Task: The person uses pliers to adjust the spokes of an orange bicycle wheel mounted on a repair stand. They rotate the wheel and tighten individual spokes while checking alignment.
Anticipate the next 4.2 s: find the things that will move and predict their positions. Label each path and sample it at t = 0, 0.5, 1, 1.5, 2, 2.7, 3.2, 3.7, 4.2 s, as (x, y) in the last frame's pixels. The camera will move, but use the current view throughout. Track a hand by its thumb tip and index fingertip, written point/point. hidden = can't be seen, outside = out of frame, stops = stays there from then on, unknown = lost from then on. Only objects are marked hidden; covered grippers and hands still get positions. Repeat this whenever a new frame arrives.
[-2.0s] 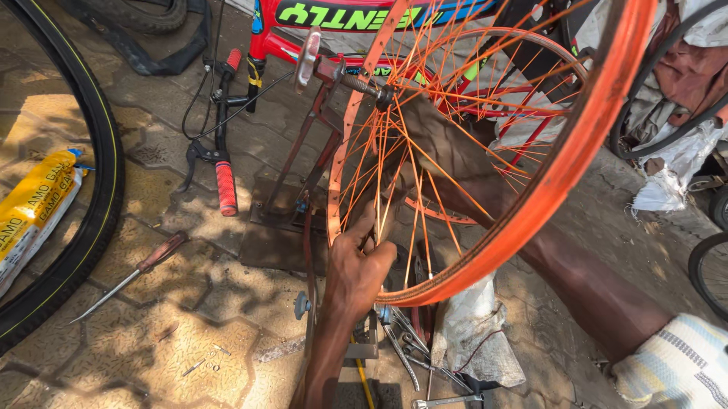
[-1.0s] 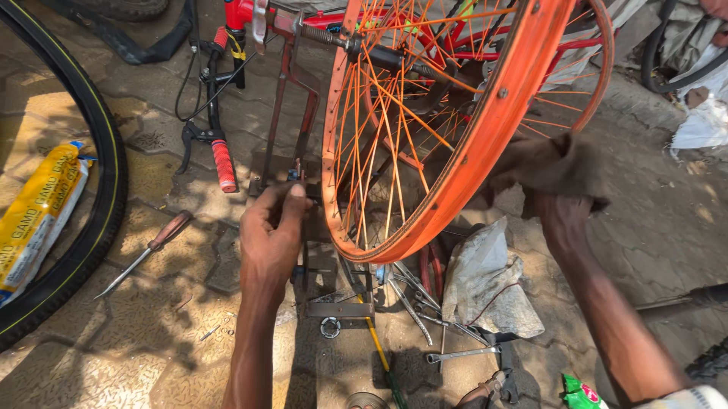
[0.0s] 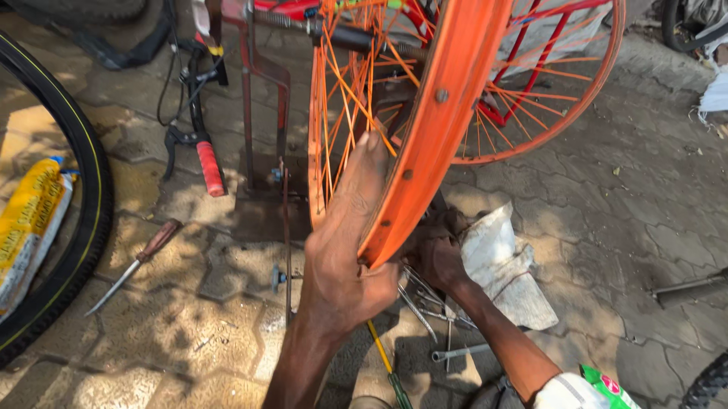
orange bicycle wheel: (404, 97) (403, 73) (398, 53) stops
dark brown rag: (430, 233) (536, 179) (451, 205) stops
silver groove-joint pliers: (416, 304) (416, 304) (416, 304) (416, 304) (347, 300) (201, 302) (281, 149) (304, 124) (301, 117)
left hand: (380, 234)/(370, 144) (375, 246)/(372, 141) (365, 213)/(325, 122) (276, 210)/(265, 214) (307, 267)/(314, 278) (213, 261)/(220, 255) (305, 144)/(301, 123) (318, 116)/(315, 105) (314, 106)/(306, 102)
right hand: (409, 255)/(424, 248) (550, 178)/(553, 166) (396, 273)/(392, 267) (403, 275)/(413, 268) (346, 334)/(358, 330) (411, 275)/(431, 247) (415, 269)/(424, 263) (411, 263)/(422, 260) (425, 244)/(421, 250)

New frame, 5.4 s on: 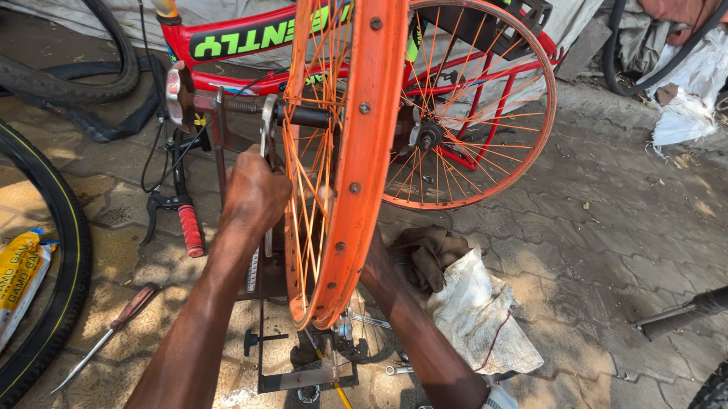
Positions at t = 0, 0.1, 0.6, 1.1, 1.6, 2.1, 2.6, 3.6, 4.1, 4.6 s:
silver groove-joint pliers: (264, 182) (263, 178) (238, 167) (211, 172) (203, 169) (182, 167) (165, 172) (147, 171) (135, 172) (112, 180)
red-handled pliers: hidden hidden (332, 209) (315, 218) (316, 222) (326, 199) (314, 214) (335, 201) (315, 199) (340, 200)
right hand: (334, 212)/(333, 208) (333, 212)/(332, 209) (333, 166)/(324, 186) (321, 186)/(320, 187) (326, 187)/(324, 190) (325, 174)/(326, 166) (314, 176)/(313, 189) (333, 192)/(329, 186) (307, 196)/(314, 207) (336, 191)/(342, 207)

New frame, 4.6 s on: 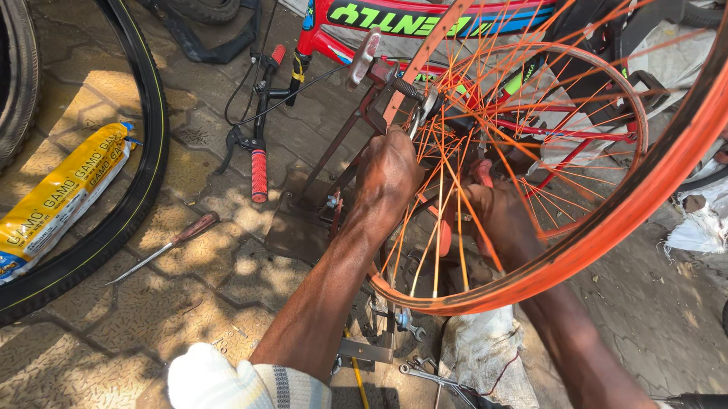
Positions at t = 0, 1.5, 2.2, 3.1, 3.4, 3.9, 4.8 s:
silver groove-joint pliers: (409, 132) (256, 272) stops
red-handled pliers: (464, 204) (402, 342) stops
left hand: (406, 159)/(401, 151) (332, 238)/(328, 259) (346, 237)/(333, 253) (348, 193)/(327, 192) outside/(372, 15) (383, 17)/(369, 31) (378, 19)/(366, 36)
right hand: (458, 194)/(454, 210) (455, 289)/(456, 255) (537, 146)/(547, 130) (539, 139)/(523, 145) (542, 131)/(524, 133) (540, 116)/(513, 128) (544, 117)/(513, 134)

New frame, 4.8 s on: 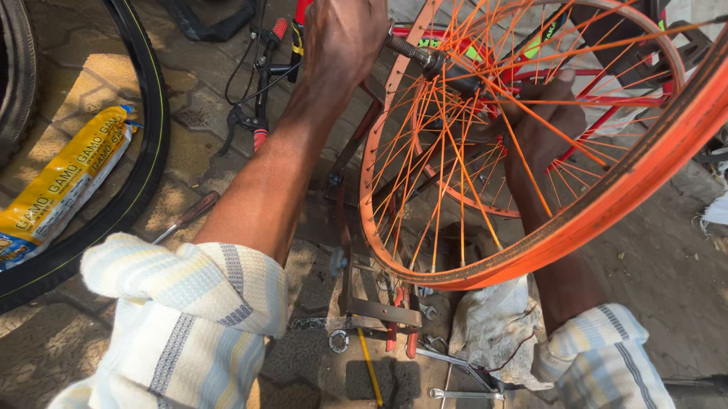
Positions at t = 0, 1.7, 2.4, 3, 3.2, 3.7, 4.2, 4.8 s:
right hand: (551, 87)/(519, 108) (540, 73)/(528, 88) (530, 87)/(522, 95) (531, 85)/(523, 100) (529, 89)/(521, 100) (531, 83)/(520, 92) (522, 86)/(510, 96) (536, 85)/(525, 93)

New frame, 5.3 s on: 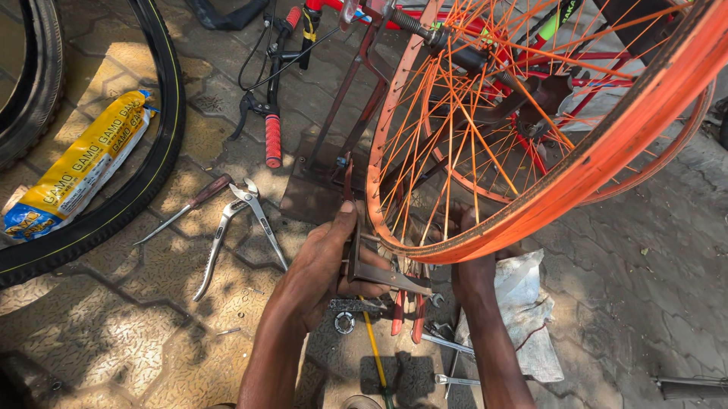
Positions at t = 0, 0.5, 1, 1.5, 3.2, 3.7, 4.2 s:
orange bicycle wheel: (523, 91) (523, 91) (507, 93) (513, 107) (523, 98) (523, 98) hidden
left hand: (343, 202)/(370, 238) (330, 173)/(331, 189) (663, 69)/(643, 60) (416, 116)/(400, 171) unknown
right hand: (471, 218)/(456, 208) (547, 138)/(563, 120) (564, 77)/(548, 78) (561, 69)/(526, 91) (569, 55)/(541, 89) (580, 50)/(543, 82) (560, 64)/(536, 88)

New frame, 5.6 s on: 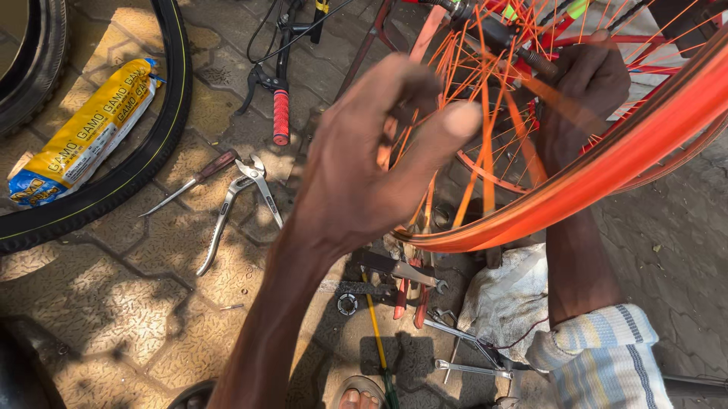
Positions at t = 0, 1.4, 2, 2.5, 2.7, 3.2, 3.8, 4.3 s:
orange bicycle wheel: (546, 85) (543, 63) (537, 76) (538, 68) (541, 79) (542, 78) (572, 65) (620, 76)
left hand: (457, 120)/(432, 111) (605, 182)/(512, 160) (519, 238)/(445, 232) (567, 202)/(547, 166) (517, 198)/(463, 207) (525, 232)/(459, 230) (627, 186)/(550, 165) (603, 153)/(564, 153)
right hand: (603, 38)/(568, 75) (599, 43)/(567, 65) (594, 46)/(567, 61) (591, 45)/(569, 54) (588, 47)/(567, 53) (586, 50)/(571, 49) (579, 50)/(569, 43) (541, 123)/(537, 112)

